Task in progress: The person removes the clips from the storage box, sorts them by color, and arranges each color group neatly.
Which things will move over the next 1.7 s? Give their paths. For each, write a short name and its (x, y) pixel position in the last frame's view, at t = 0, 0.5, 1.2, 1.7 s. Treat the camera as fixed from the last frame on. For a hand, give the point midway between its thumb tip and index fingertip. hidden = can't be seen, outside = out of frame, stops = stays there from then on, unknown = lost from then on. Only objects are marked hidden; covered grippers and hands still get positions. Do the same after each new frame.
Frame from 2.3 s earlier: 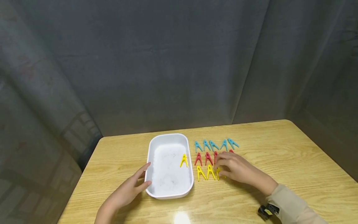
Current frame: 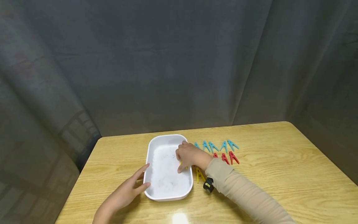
right hand: (181, 169) (181, 167) (179, 166) (177, 160)

